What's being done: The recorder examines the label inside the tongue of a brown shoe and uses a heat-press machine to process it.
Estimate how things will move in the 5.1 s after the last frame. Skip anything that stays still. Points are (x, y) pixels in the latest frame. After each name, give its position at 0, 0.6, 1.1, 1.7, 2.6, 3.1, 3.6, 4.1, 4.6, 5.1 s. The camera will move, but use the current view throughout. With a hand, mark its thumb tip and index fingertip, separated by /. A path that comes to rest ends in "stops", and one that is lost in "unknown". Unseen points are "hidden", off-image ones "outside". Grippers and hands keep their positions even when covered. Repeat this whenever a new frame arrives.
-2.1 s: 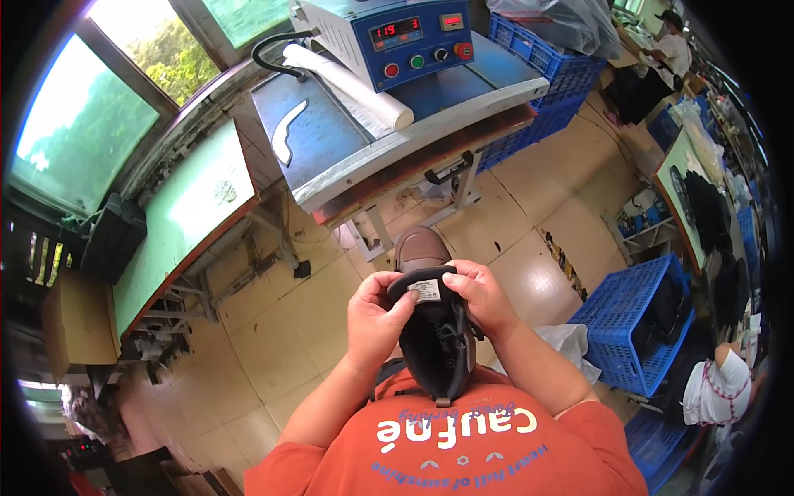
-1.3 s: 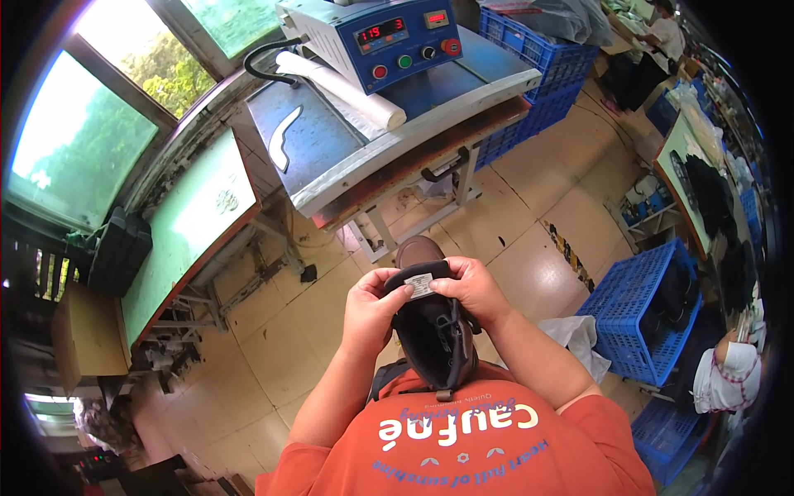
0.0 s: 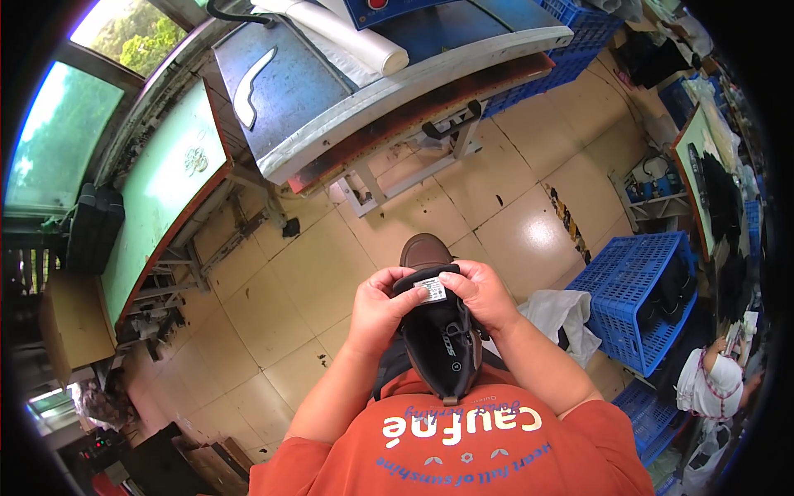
left hand: (422, 293)/(415, 276) (424, 288)/(415, 272) (415, 285)/(412, 272) (418, 267)/(417, 261) (427, 294)/(423, 268) (427, 294)/(420, 267) (422, 289)/(417, 273) (421, 286)/(415, 272) (423, 290)/(417, 271) (426, 282)/(419, 266)
right hand: (443, 275)/(435, 282) (439, 287)/(436, 281) (437, 285)/(433, 280) (456, 284)/(444, 273) (449, 280)/(445, 273) (445, 282)/(439, 274) (440, 277)/(432, 275) (447, 257)/(437, 272) (443, 276)/(440, 273) (450, 248)/(442, 263)

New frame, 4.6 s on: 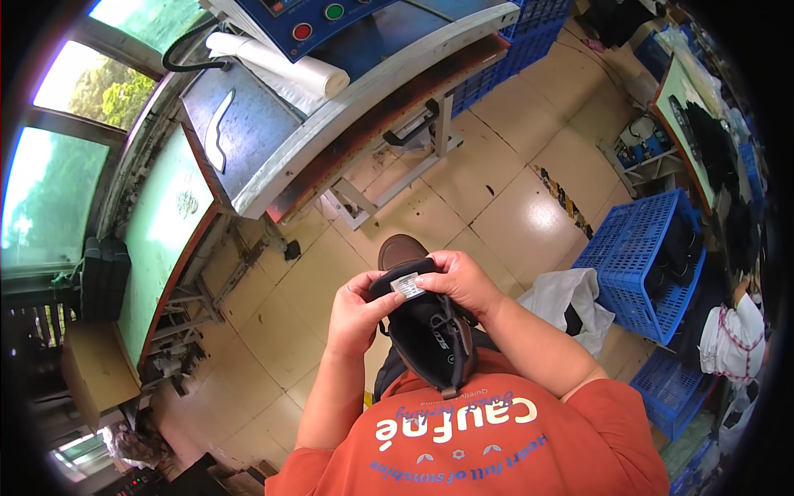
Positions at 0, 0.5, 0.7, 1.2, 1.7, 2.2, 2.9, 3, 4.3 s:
brown shoe with black laces: (422, 311) (425, 306) (415, 296) (365, 256) (329, 257) (305, 264) (298, 263) (298, 263) (298, 271)
left hand: (399, 297)/(393, 279) (403, 288)/(397, 273) (390, 275)/(383, 263) (339, 234)/(340, 226) (300, 238)/(302, 226) (283, 229)/(289, 222) (280, 226)/(286, 218) (279, 224)/(285, 217) (283, 241)/(291, 229)
right hand: (418, 281)/(415, 277) (422, 251)/(418, 268) (409, 245)/(402, 253) (355, 220)/(349, 218) (313, 224)/(311, 226) (303, 223)/(301, 220) (307, 212)/(300, 214) (308, 211)/(302, 213) (299, 230)/(297, 229)

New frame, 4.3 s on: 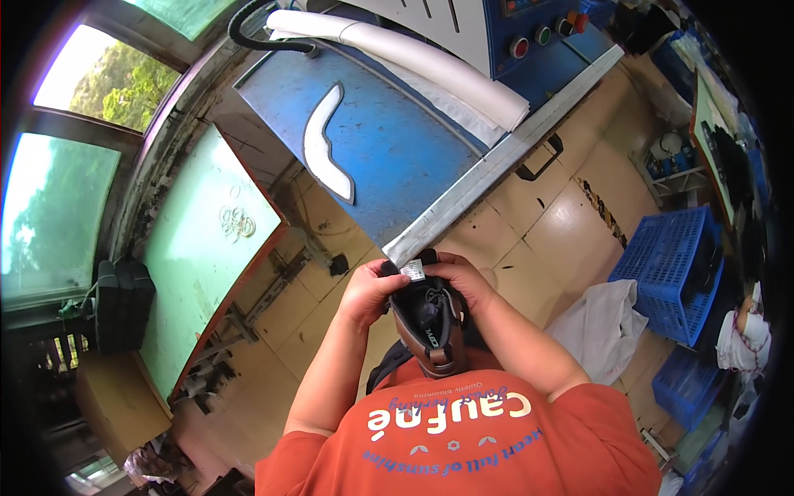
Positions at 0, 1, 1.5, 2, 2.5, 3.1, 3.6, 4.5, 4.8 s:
left hand: (407, 282)/(407, 265) (402, 278)/(405, 266) (408, 293)/(407, 286) (409, 293)/(409, 283) (407, 287)/(405, 282) (404, 277)/(403, 268) (399, 268)/(402, 258) (403, 272)/(405, 260) (403, 276)/(404, 268)
right hand: (425, 268)/(419, 266) (426, 270)/(419, 266) (432, 288)/(424, 280) (432, 286)/(424, 277) (430, 280)/(421, 273) (427, 269)/(421, 265) (426, 260)/(419, 255) (430, 260)/(420, 256) (426, 268)/(416, 262)

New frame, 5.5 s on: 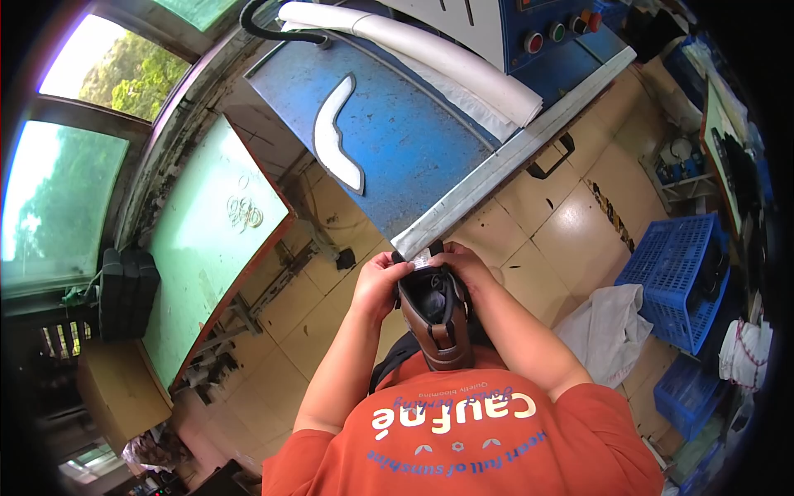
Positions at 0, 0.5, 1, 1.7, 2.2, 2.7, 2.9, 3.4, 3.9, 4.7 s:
brown shoe with black laces: (435, 310) (428, 301) (425, 298) (443, 291) (432, 294) (426, 296) (424, 297) (421, 298) (414, 295) (411, 297)
left hand: (411, 265)/(406, 260) (405, 252)/(396, 250) (401, 250)/(392, 249) (418, 246)/(405, 248) (418, 248)/(406, 250) (408, 251)/(395, 250) (405, 249)/(394, 248) (400, 249)/(388, 250) (393, 250)/(389, 246) (392, 252)/(393, 238)
right hand: (431, 261)/(434, 255) (428, 249)/(439, 238) (426, 249)/(452, 232) (452, 239)/(465, 220) (456, 253)/(444, 245) (450, 254)/(448, 250) (453, 244)/(444, 251) (434, 239)/(437, 245) (430, 238)/(428, 243) (425, 238)/(421, 241)

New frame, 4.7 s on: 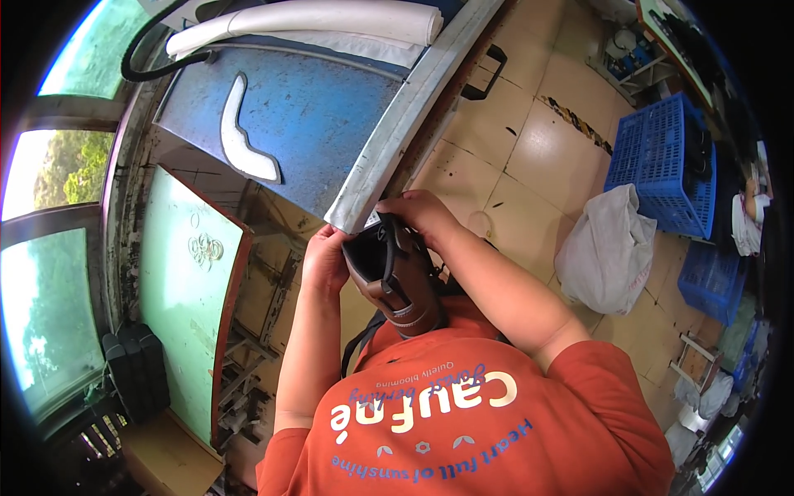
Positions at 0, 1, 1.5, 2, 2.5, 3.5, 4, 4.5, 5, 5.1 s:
brown shoe with black laces: (391, 270) (403, 268) (414, 261) (420, 257) (415, 256) (410, 258) (412, 267) (447, 298) (451, 320) (451, 321)
left hand: (354, 231)/(352, 216) (363, 223)/(351, 228) (373, 218)/(362, 223) (379, 217)/(364, 223) (376, 217)/(361, 224) (374, 217)/(361, 221) (377, 224)/(362, 230) (419, 276)/(401, 276) (455, 353)/(447, 332) (461, 358)/(454, 343)
right hand: (380, 203)/(380, 208) (388, 205)/(387, 205) (400, 200)/(403, 199) (410, 195)/(407, 194) (411, 185)/(401, 193) (428, 196)/(415, 205) (414, 204)/(403, 206) (436, 262)/(435, 255) (506, 326)/(515, 308) (511, 329)/(518, 310)

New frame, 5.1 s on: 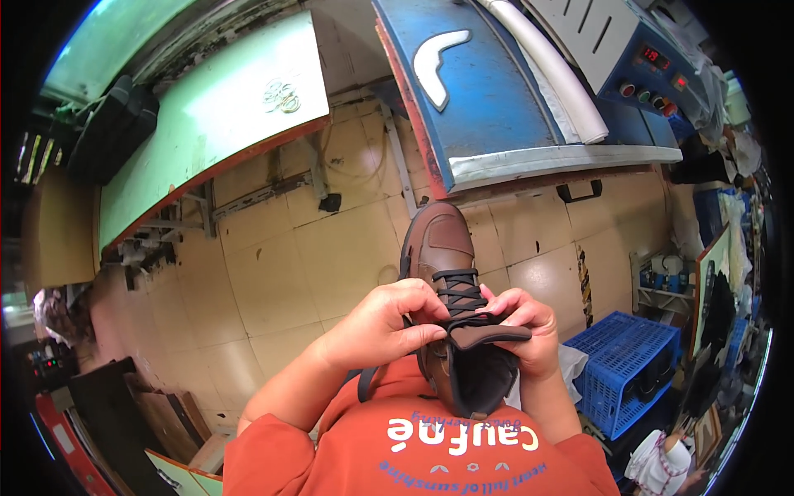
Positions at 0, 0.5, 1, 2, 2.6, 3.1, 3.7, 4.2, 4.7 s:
brown shoe with black laces: (455, 304) (446, 309) (403, 327) (353, 323) (249, 190) (207, 141) (224, 132) stops
left hand: (441, 338)/(444, 322) (424, 340)/(423, 341) (356, 325)/(359, 323) (338, 358)/(338, 340) (219, 200)/(216, 191) (199, 144)/(200, 146) (206, 157)/(211, 155) (214, 144)/(216, 143) (203, 159)/(208, 154)
right hand: (491, 344)/(505, 334) (477, 354)/(494, 343) (445, 376)/(455, 368) (411, 359)/(423, 351) (271, 188)/(272, 179) (222, 149)/(214, 143) (229, 140)/(221, 127) stops

